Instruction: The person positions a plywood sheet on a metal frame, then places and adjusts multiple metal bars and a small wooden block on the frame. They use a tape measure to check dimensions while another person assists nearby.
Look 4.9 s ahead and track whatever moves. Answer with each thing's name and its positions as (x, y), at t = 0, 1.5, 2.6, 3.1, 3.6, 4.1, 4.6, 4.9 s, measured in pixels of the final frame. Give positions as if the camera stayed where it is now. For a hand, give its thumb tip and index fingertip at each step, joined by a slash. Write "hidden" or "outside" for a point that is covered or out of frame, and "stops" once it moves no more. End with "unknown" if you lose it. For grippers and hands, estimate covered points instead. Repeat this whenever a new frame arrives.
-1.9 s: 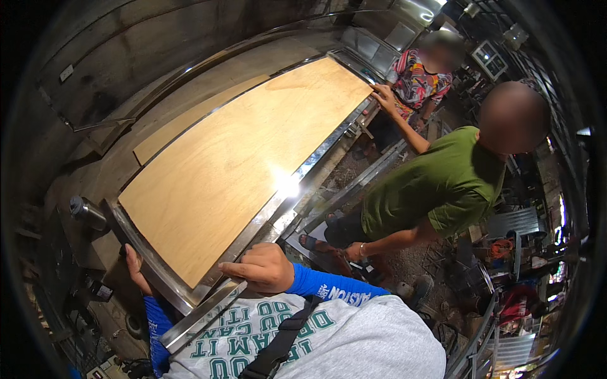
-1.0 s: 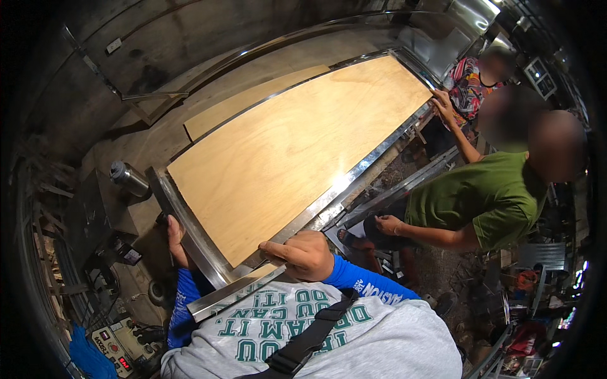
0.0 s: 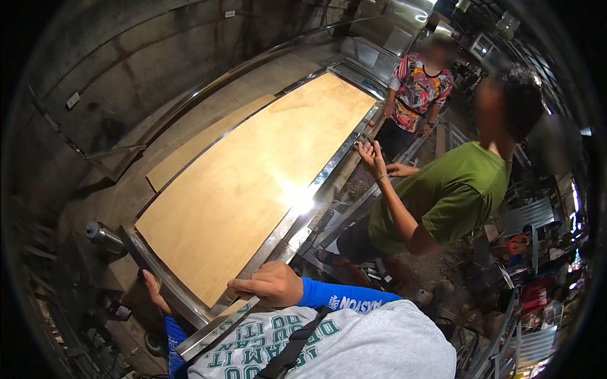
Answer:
short steel square tube: (218, 328) (218, 309) (204, 299) (257, 341) (316, 311) (342, 308) (342, 277) (314, 259)
left hand: (145, 276)/(149, 260) (142, 296)/(150, 290) (136, 289)/(148, 289) (137, 279)/(150, 281) (138, 271)/(150, 263) (128, 265)/(140, 255) (137, 271)/(153, 259) (135, 269)/(152, 256)
right hand: (249, 296)/(231, 281) (248, 280)/(239, 268) (246, 280)/(234, 265) (284, 316)/(271, 309) (338, 320)/(335, 308) (357, 317)/(356, 321) (338, 296)/(341, 295) (305, 273)/(313, 278)

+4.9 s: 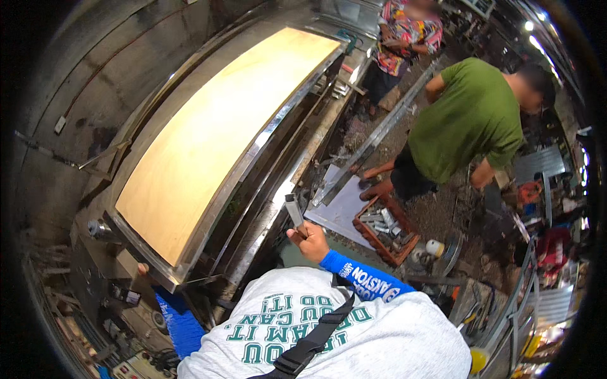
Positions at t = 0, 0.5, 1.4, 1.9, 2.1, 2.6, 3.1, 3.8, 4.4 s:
short steel square tube: (296, 216) (314, 205) (307, 227) (302, 219) (311, 217) (329, 223) (329, 166) (315, 135) hidden
left hand: (131, 251)/(145, 237) (122, 256)/(138, 242) (133, 258)/(137, 247) (156, 279)/(142, 267) (157, 276)/(139, 266) (142, 282)/(129, 272) (122, 293)/(111, 285) (141, 241)/(118, 233) (192, 203)/(180, 184)
right hand: (287, 232)/(297, 237) (303, 222)/(305, 230) (308, 233)/(305, 243) (303, 231)/(299, 240) (311, 230)/(310, 242) (327, 238)/(335, 240) (330, 185)/(334, 183) (313, 136)/(315, 127) (325, 71)/(327, 62)

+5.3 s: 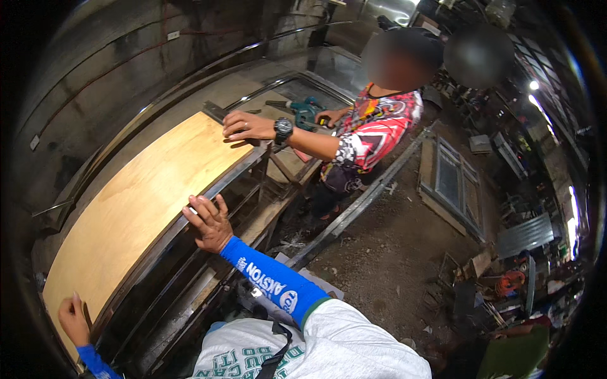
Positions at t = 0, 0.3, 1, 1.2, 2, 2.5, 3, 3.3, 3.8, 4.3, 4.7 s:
left hand: (75, 301)/(74, 300) (70, 218)/(67, 215) (80, 210)/(82, 221) (80, 211)/(81, 222) (82, 210)/(83, 222) (88, 212)/(85, 207) (90, 213)/(88, 213) stops
right hand: (195, 232)/(182, 210) (200, 225)/(185, 207) (204, 219)/(192, 210) (207, 222)/(192, 211) (207, 224)/(193, 209) (206, 227)/(195, 206) (226, 223)/(218, 215) (216, 213)/(205, 203) (209, 235)/(199, 216) (209, 231)/(200, 211) (210, 230)/(202, 211)

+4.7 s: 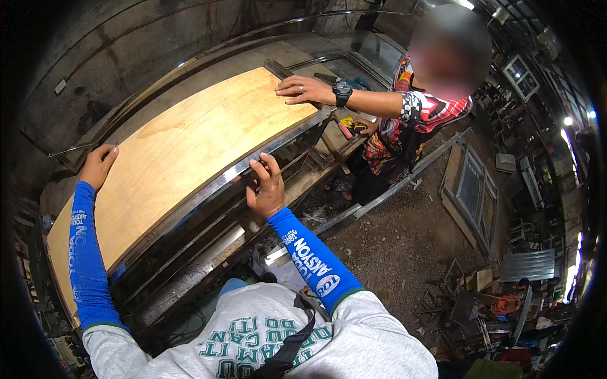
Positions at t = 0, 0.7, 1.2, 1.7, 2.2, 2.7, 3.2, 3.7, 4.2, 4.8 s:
right hand: (253, 183)/(253, 161) (255, 183)/(253, 161) (255, 183)/(253, 162) (256, 181)/(253, 162) (256, 181)/(253, 161) (299, 154)/(302, 142) (297, 150)/(302, 140) (319, 154)/(326, 146) (316, 153)/(322, 146) (284, 161)/(294, 137)

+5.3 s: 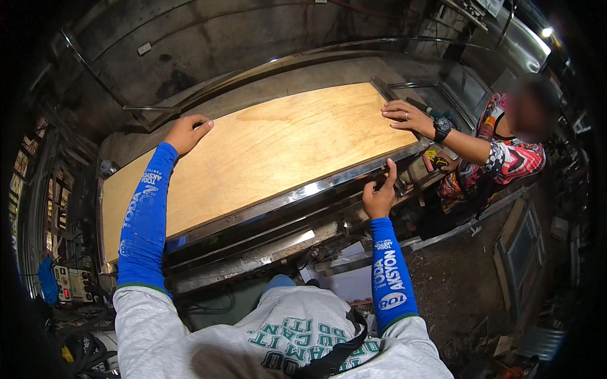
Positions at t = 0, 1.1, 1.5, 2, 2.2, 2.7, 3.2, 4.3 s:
plywood sheet: (266, 152) (264, 153) (265, 150) (264, 144) (264, 145) (267, 142) (269, 142) (311, 146)
left hand: (213, 123)/(207, 123) (208, 125)/(205, 124) (209, 122)/(205, 121) (207, 122)/(203, 122) (206, 123)/(202, 123) (204, 122)/(201, 122) (202, 121)/(201, 118) (214, 137)/(215, 119)
right hand: (374, 182)/(391, 159) (370, 185)/(387, 161) (371, 181)/(388, 158) (392, 173)/(400, 165) (407, 176)/(414, 170) (394, 168)/(400, 159) (399, 178)/(406, 169) (391, 172)/(398, 164)

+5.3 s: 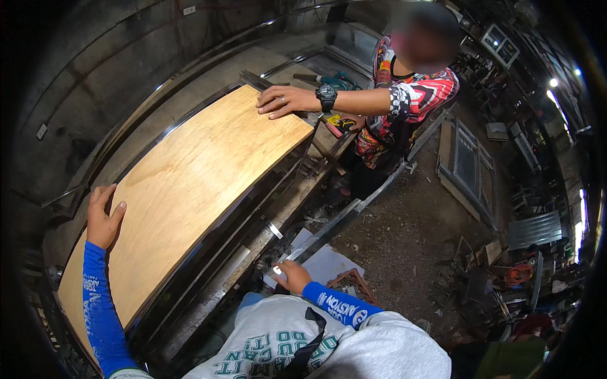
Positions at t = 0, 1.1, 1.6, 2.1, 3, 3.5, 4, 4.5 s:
plywood sheet: (180, 188) (180, 199) (170, 210) (161, 217) (184, 200) (185, 201) (154, 223) (147, 249)
left hand: (121, 205)/(113, 186) (126, 197)/(118, 183) (137, 188)/(125, 174) (142, 189)/(129, 170) (130, 206)/(121, 184) (131, 205)/(120, 182) (141, 195)/(121, 167) (128, 193)/(114, 168)
right hand: (274, 276)/(274, 263) (298, 161)/(300, 149) (210, 256)/(203, 251) (326, 182)/(296, 179) (358, 125)/(336, 120) (319, 127)/(315, 120) (186, 172)/(203, 131) (211, 151)/(228, 135)

